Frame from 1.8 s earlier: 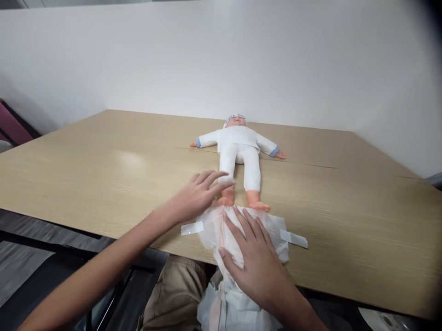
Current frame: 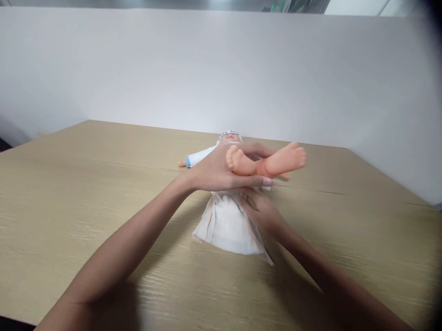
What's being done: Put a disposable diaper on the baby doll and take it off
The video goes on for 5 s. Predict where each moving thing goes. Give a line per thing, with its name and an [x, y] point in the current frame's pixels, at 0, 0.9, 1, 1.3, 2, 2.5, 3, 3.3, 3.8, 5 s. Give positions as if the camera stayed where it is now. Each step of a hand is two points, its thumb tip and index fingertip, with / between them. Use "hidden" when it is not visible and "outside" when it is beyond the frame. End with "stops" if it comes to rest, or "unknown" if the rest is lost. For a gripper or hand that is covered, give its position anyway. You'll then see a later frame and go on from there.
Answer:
baby doll in white outfit: [238, 161] [235, 174] [235, 173] [232, 193] stops
white disposable diaper: hidden [232, 221] [232, 221] [232, 221] [238, 200] [232, 177] [231, 201] [232, 204] [233, 210] [224, 210]
left hand: [279, 185]/[285, 163] [196, 230]/[214, 218] [194, 230]/[214, 218] [191, 224]/[213, 225] [222, 188]/[216, 194] [224, 155]/[220, 162] [217, 168]/[216, 174] [229, 167]/[227, 164] [259, 204]/[253, 183] [196, 195]/[189, 190]

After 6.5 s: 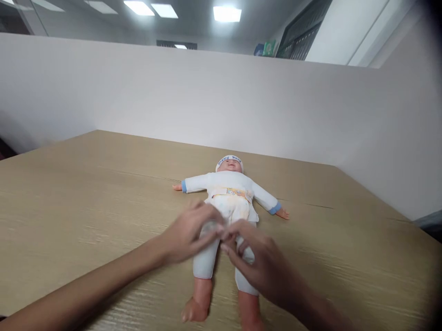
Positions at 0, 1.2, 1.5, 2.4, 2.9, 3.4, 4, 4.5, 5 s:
baby doll in white outfit: [230, 200] [230, 200] [230, 200] [230, 200] [230, 200] [230, 200] [230, 200] [230, 204] outside
white disposable diaper: [231, 208] [229, 216] [230, 216] [230, 217] [229, 217] [229, 216] [230, 216] [232, 225] outside
left hand: [218, 225]/[219, 225] [222, 233]/[214, 234] [221, 231]/[208, 220] [222, 224]/[220, 220] [224, 225]/[220, 223] [224, 225]/[219, 222] [198, 201]/[197, 188] [203, 193]/[201, 183] outside
right hand: [229, 240]/[226, 240] [237, 241]/[235, 242] [241, 236]/[251, 227] [241, 234]/[245, 235] [239, 236]/[245, 243] [240, 234]/[244, 235] [268, 216]/[268, 207] [255, 196]/[251, 191] outside

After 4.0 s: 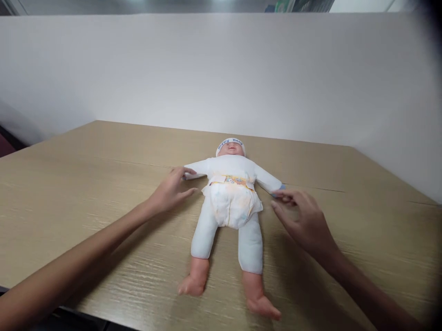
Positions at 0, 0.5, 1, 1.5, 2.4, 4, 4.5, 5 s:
baby doll in white outfit: [231, 186] [232, 190] outside outside outside outside outside outside
white disposable diaper: [231, 202] [234, 211] outside outside outside hidden hidden hidden
left hand: [198, 188]/[196, 175] [203, 179]/[201, 169] outside outside unknown
right hand: [272, 201]/[273, 192] [259, 181]/[255, 176] outside/[349, 327] outside outside unknown

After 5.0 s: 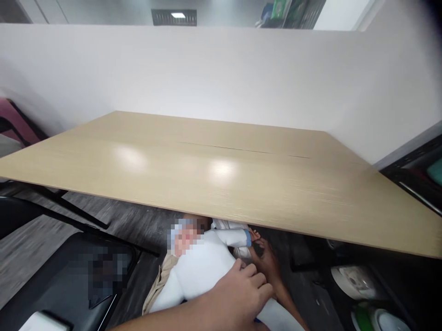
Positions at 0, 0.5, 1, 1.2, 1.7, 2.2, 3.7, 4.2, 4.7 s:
baby doll in white outfit: [211, 274] [209, 276] [213, 301] [219, 303] [246, 230] [239, 202] [235, 143] [232, 138] [232, 138]
white disposable diaper: hidden [227, 224] [241, 255] stops
left hand: outside/[265, 297] outside/[282, 315] [168, 301]/[159, 295] [178, 293]/[164, 266] [204, 217]/[207, 191] [200, 189]/[193, 177] [208, 141]/[203, 135] [207, 144]/[206, 138] [245, 265]/[241, 263]

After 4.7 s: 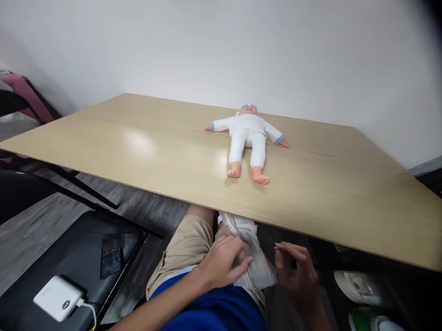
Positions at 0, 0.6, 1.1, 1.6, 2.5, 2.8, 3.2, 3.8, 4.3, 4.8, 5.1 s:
white disposable diaper: [247, 248] [242, 250] [242, 252] [252, 278] [250, 237] [251, 240] [250, 242] [246, 239] [241, 229] [236, 222] [238, 220]
left hand: [253, 264]/[248, 261] [244, 246]/[235, 243] [246, 240]/[241, 244] unknown
right hand: [274, 251]/[276, 245] [252, 243]/[252, 244] [248, 240]/[246, 245] [262, 274]/[250, 260] [257, 234]/[256, 225] [267, 231]/[274, 222] [245, 206]/[249, 188] [231, 198]/[235, 182] stops

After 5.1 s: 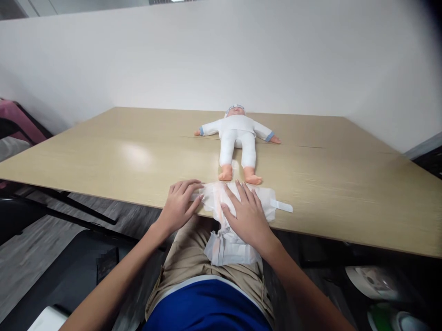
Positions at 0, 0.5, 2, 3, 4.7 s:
baby doll in white outfit: [237, 130] [237, 130] [239, 112] [235, 129] [237, 133]
white disposable diaper: [233, 225] [233, 218] [231, 160] [233, 158] [236, 140]
left hand: [200, 195]/[204, 186] [233, 176]/[256, 175] [255, 111]/[261, 101] [201, 162]/[220, 161] unknown
right hand: [225, 203]/[225, 185] [227, 205]/[226, 185] [234, 141]/[230, 138] [261, 167]/[246, 165] [248, 124]/[245, 129]

